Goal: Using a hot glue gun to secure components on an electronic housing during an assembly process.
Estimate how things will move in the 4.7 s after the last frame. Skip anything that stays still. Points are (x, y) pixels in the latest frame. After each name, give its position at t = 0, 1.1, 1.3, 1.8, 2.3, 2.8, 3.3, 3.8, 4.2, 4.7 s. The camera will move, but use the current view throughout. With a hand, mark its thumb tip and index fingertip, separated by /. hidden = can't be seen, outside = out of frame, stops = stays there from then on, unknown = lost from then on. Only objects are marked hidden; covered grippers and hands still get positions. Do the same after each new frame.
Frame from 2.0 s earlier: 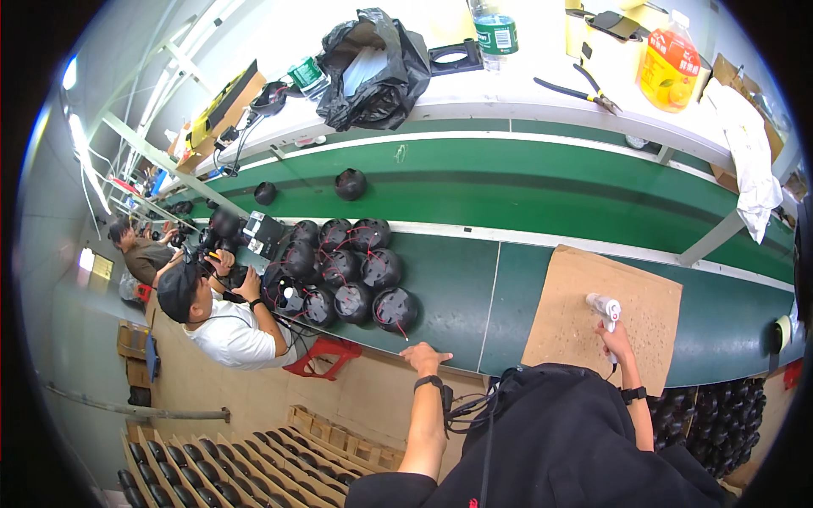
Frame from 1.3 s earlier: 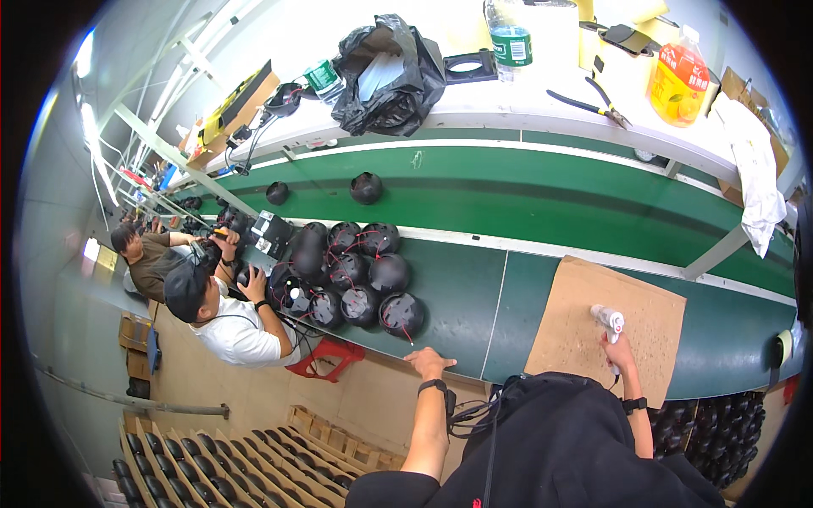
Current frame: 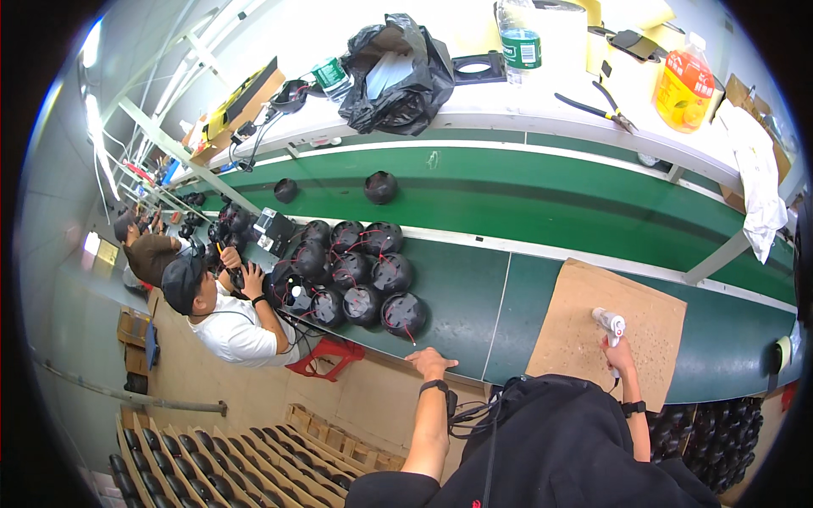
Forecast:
white hot glue gun: (611, 324) (606, 325) (606, 325) (609, 329) (613, 337) (612, 334) (622, 354) (603, 399) (590, 390) (576, 385)
black round housing with red wires: (381, 188) (381, 188) (381, 188) (381, 188) (402, 180) (465, 202) (561, 332) (563, 331) (566, 327) (569, 324)
left hand: (455, 364)/(421, 355) (455, 364)/(418, 354) (453, 365)/(420, 354) (492, 271)/(488, 275) (416, 206)/(397, 198) (476, 236)/(467, 234) (552, 357)/(549, 347) (549, 343)/(556, 332) (551, 334)/(558, 326) (562, 323)/(568, 317)
right hand: (603, 345)/(604, 344) (601, 345)/(601, 344) (601, 345)/(600, 344) (603, 349)/(603, 349) (608, 358)/(606, 356) (606, 354)/(605, 353) (606, 369)/(608, 362) (594, 404)/(594, 400) (588, 395)/(589, 389) (583, 391)/(589, 381)

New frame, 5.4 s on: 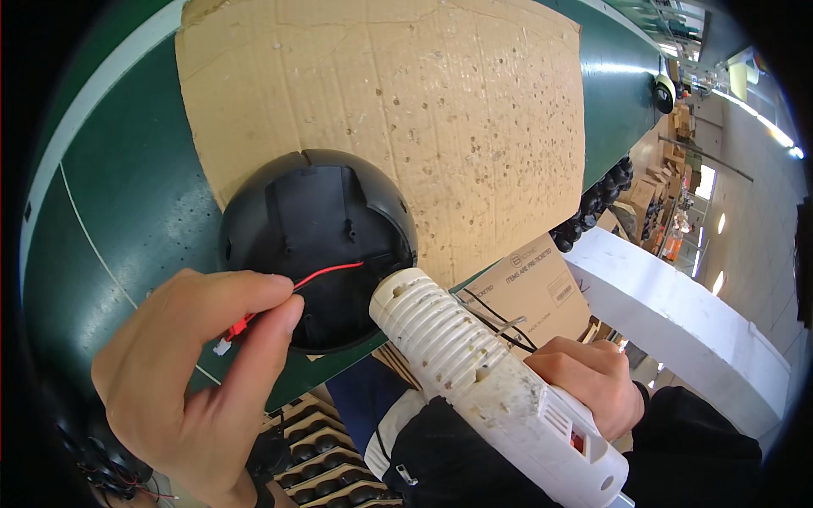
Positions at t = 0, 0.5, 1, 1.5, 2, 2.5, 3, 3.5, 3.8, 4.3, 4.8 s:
white hot glue gun: (498, 387) (506, 383) (442, 416) (435, 405) (450, 402) (462, 391) (581, 351) (502, 136) (510, 143) stops
black round housing with red wires: (319, 249) (319, 249) (325, 249) (323, 249) (320, 253) (321, 252) (313, 263) (276, 447) outside outside hidden
left hand: (270, 307)/(258, 287) (267, 296)/(259, 277) (243, 225)/(248, 200) (277, 212)/(286, 184) (250, 249)/(248, 224) (272, 238)/(273, 210) (230, 321)/(163, 208) (350, 414)/(188, 421) outside outside outside
right hand: (516, 407)/(519, 372) (523, 407)/(523, 370) (474, 405)/(469, 381) (469, 410)/(470, 374) (481, 421)/(482, 382) (483, 408)/(483, 374) (594, 406)/(596, 384) (484, 133)/(488, 95) (437, 107)/(430, 69) (266, 295)/(225, 266) (241, 391)/(222, 376)

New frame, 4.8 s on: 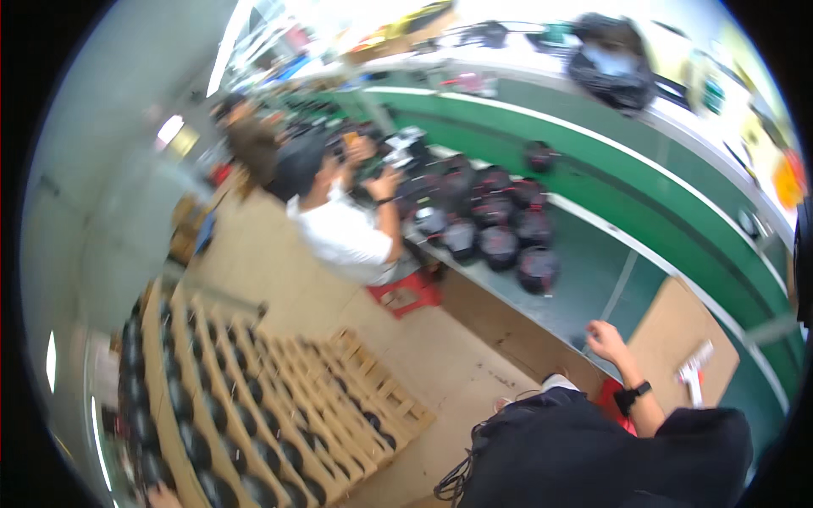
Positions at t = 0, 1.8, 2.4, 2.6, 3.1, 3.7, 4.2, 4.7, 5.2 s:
white hot glue gun: (694, 368) (694, 368) (694, 368) (694, 368) (709, 376) (691, 372) (677, 365) stops
black round housing with red wires: (540, 156) (638, 258) (665, 347) stops
left hand: (154, 477)/(155, 485) (620, 259)/(614, 254) (645, 361)/(649, 345) (652, 329)/(655, 313) (666, 327)/(665, 311) (676, 327)/(675, 324) (683, 325)/(679, 326) (684, 326)/(680, 327) (670, 318)/(667, 319)
right hand: (590, 338)/(590, 330) (618, 344)/(617, 358) (687, 414)/(701, 397) (683, 407)/(701, 388) (692, 394)/(700, 386) (675, 400)/(679, 397) (671, 395)/(676, 385) stops

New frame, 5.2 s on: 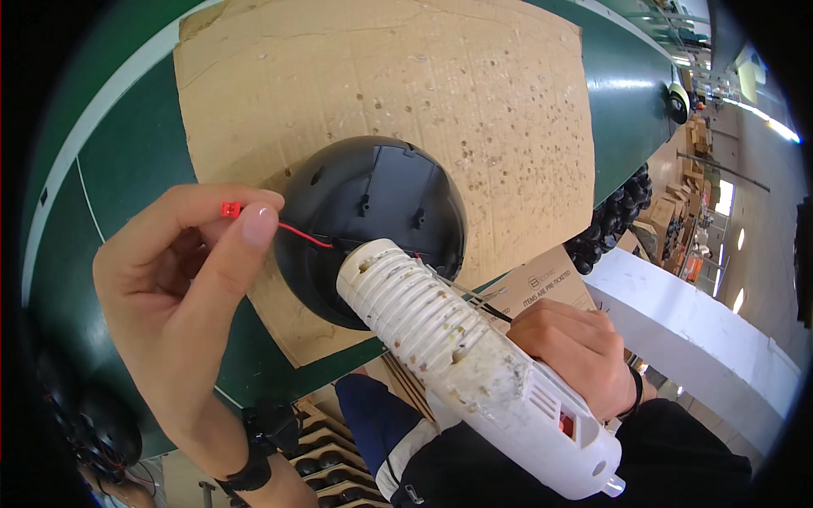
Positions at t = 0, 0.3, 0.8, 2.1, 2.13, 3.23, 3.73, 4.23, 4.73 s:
white hot glue gun: (480, 368) (497, 364) (583, 362) (551, 372) (551, 372) (585, 341) (603, 346) (599, 133) (464, 88)
black round housing with red wires: (370, 230) (373, 231) (366, 233) (370, 230) (370, 231) (372, 230) (371, 232) (400, 176) outside
left hand: (254, 207)/(258, 203) (272, 207)/(268, 191) (476, 372)/(473, 371) (345, 240)/(328, 344) (342, 263)/(327, 354) (370, 362)/(346, 378) (270, 299)/(250, 276) (441, 264)/(290, 179) outside
right hand: (506, 378)/(514, 348) (525, 382)/(527, 352) (582, 385)/(581, 357) (568, 386)/(577, 354) (568, 386)/(577, 354) (589, 389)/(605, 361) (608, 384)/(610, 351) (570, 164)/(583, 131) (451, 102)/(457, 69)

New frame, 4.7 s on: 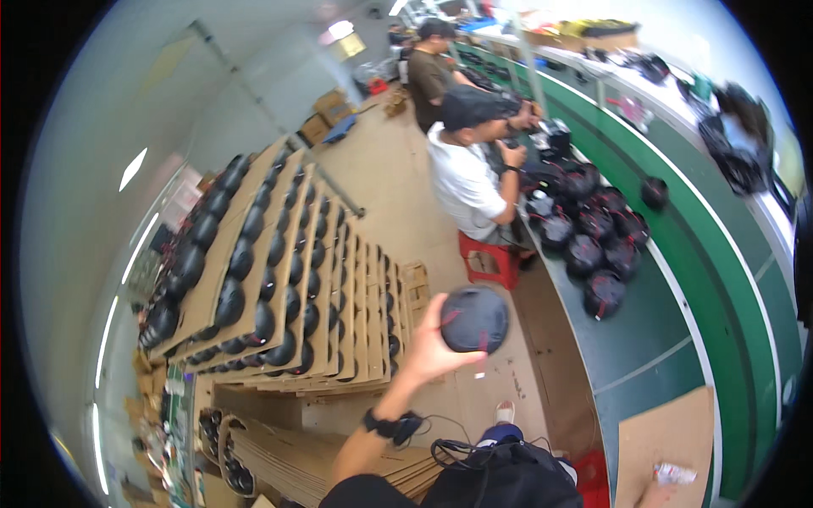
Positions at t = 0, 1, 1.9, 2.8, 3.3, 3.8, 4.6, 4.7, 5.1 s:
white hot glue gun: (673, 475) hidden (671, 475) (671, 475) (671, 475) (671, 475) (671, 475) (671, 475) (674, 501)
black round housing with red wires: (474, 320) (176, 312) hidden hidden hidden hidden hidden hidden hidden
black round housing with red wires: (654, 192) (654, 192) (654, 192) (667, 209) (664, 204) (703, 350) (670, 443) stops
left hand: (481, 356)/(447, 296) (166, 314)/(161, 327) (506, 380)/(501, 377) (660, 234)/(668, 223) (661, 218)/(666, 200) (679, 367)/(689, 359) (674, 423)/(673, 425) stops
right hand: (659, 482)/(673, 479) (631, 415)/(632, 406) (621, 496)/(621, 495) (629, 503)/(641, 507) (629, 505)/outside (629, 500)/(641, 506) (633, 492)/(654, 498) (633, 492)/(657, 493) (649, 503)/(649, 505)

